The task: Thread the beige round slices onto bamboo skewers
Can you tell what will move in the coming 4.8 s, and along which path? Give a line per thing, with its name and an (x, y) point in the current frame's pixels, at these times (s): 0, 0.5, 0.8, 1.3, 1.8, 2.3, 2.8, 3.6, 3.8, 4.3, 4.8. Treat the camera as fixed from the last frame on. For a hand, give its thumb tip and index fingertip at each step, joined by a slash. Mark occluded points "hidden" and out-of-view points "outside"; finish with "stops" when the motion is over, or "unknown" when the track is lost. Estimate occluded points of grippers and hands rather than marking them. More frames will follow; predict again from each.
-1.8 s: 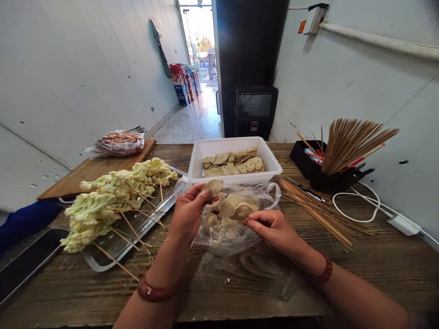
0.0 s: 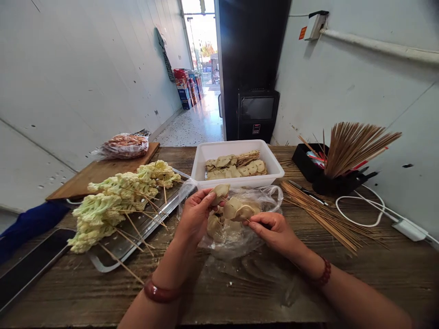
left hand: (218, 193)/(219, 192) (219, 194)/(220, 195) (220, 194)/(221, 195) (222, 195)/(221, 194) (224, 196)/(224, 197) (227, 198)/(227, 197) (229, 201)/(225, 199) (229, 199)/(229, 203) (224, 194)/(227, 199) (228, 196)/(233, 192) (237, 204)/(235, 195)

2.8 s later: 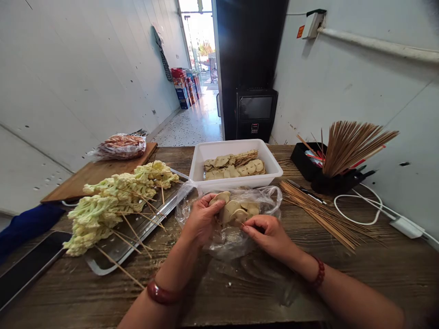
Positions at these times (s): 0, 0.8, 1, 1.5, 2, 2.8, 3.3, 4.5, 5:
beige round slice: (222, 198) (224, 198) (224, 196) (224, 194) (222, 193) (216, 193) (216, 193) (219, 188) (219, 192)
left hand: (228, 201)/(224, 199) (227, 200)/(227, 203) (222, 195)/(226, 199) (226, 196)/(232, 192) (236, 205)/(233, 196) (230, 199)/(227, 195) (232, 200)/(228, 197) (218, 191)/(222, 190) (220, 194)/(224, 193)
right hand: (243, 227)/(243, 236) (241, 224)/(246, 234) (243, 222)/(245, 232) (243, 221)/(240, 230) (243, 218)/(240, 225) (241, 221)/(240, 231) (241, 222)/(241, 232) (243, 219)/(248, 233) (239, 224)/(247, 238)

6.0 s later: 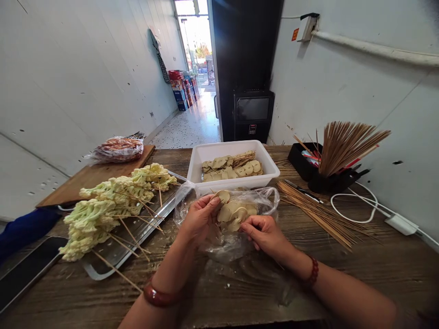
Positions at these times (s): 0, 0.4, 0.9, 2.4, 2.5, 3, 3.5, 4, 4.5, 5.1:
bamboo skewer with beige slices: (236, 218) (238, 216) (240, 205) (252, 196) (251, 196) (249, 197) (244, 207) (231, 220) stops
beige round slice: (222, 197) (224, 196) (226, 191) (239, 180) (239, 179) (237, 181) (230, 189) (217, 206) stops
beige round slice: hidden hidden hidden hidden hidden (221, 204) (211, 194) (201, 189) stops
left hand: (224, 199)/(225, 200) (225, 199)/(226, 203) (228, 201)/(229, 200) (230, 224)/(235, 222) (230, 224)/(234, 223) (225, 202)/(219, 198) (210, 192)/(206, 190) (202, 191)/(198, 185) (202, 191)/(198, 185) (207, 192)/(202, 185)
right hand: (238, 223)/(244, 236) (239, 222)/(242, 234) (248, 213)/(248, 223) (259, 205)/(257, 215) (259, 205)/(256, 214) (258, 206)/(256, 216) (252, 215)/(252, 227) (242, 230)/(242, 241) stops

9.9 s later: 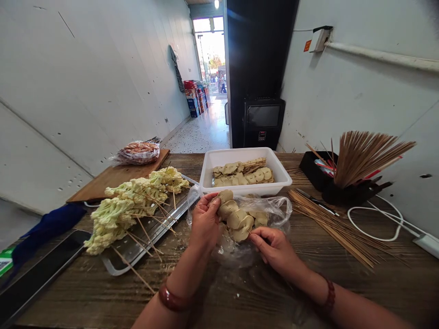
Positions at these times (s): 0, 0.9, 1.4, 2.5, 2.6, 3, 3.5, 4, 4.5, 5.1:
bamboo skewer with beige slices: (239, 223) (238, 223) (239, 223) (239, 223) (239, 223) (240, 210) (242, 210) (235, 206) (235, 205) (237, 202)
beige round slice: (229, 209) (228, 209) (229, 209) (230, 210) (230, 210) (233, 200) (233, 198) (226, 196) (225, 196) (227, 191)
beige round slice: (225, 196) (224, 198) (223, 199) (226, 199) (226, 199) (228, 191) (228, 191) (219, 190) (217, 190) (223, 185)
left hand: (222, 198)/(218, 195) (216, 192)/(223, 194) (222, 196)/(225, 195) (226, 196)/(227, 196) (226, 197)/(228, 196) (209, 190)/(227, 193) (234, 206)/(241, 201) (230, 201)/(231, 198) (226, 196)/(231, 195) (240, 207)/(237, 200)
right hand: (249, 234)/(252, 249) (250, 233)/(251, 248) (247, 237)/(247, 249) (249, 234)/(250, 249) (249, 234)/(249, 248) (253, 228)/(251, 239) (252, 227)/(249, 237) (255, 228)/(250, 234) stops

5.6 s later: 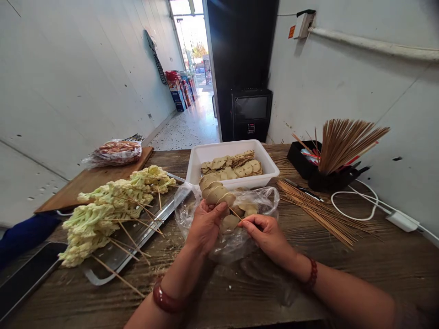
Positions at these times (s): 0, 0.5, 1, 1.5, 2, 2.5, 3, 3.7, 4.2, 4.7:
bamboo skewer with beige slices: (224, 200) (225, 201) (225, 201) (224, 203) (224, 203) (221, 206) (222, 206) (221, 209) (224, 207) (228, 199)
beige round slice: (213, 190) (214, 190) (214, 189) (212, 193) (212, 192) (211, 196) (211, 197) (211, 200) (213, 197) (217, 189)
beige round slice: (208, 183) (208, 183) (208, 182) (207, 185) (206, 185) (201, 191) (201, 191) (202, 194) (204, 191) (209, 183)
left hand: (228, 202)/(221, 192) (232, 205)/(226, 197) (222, 199)/(219, 194) (221, 198)/(216, 194) (215, 195)/(214, 192) (206, 193)/(204, 189) (206, 192)/(205, 189) (200, 191)/(201, 193) (207, 192)/(206, 191) (207, 190)/(216, 193)
right hand: (242, 221)/(238, 229) (242, 221)/(239, 229) (243, 221)/(239, 229) (243, 223)/(238, 231) (243, 223)/(239, 232) (241, 226)/(239, 235) (241, 226)/(238, 234) (239, 228)/(238, 238) (241, 223)/(239, 232) (246, 217)/(242, 226)

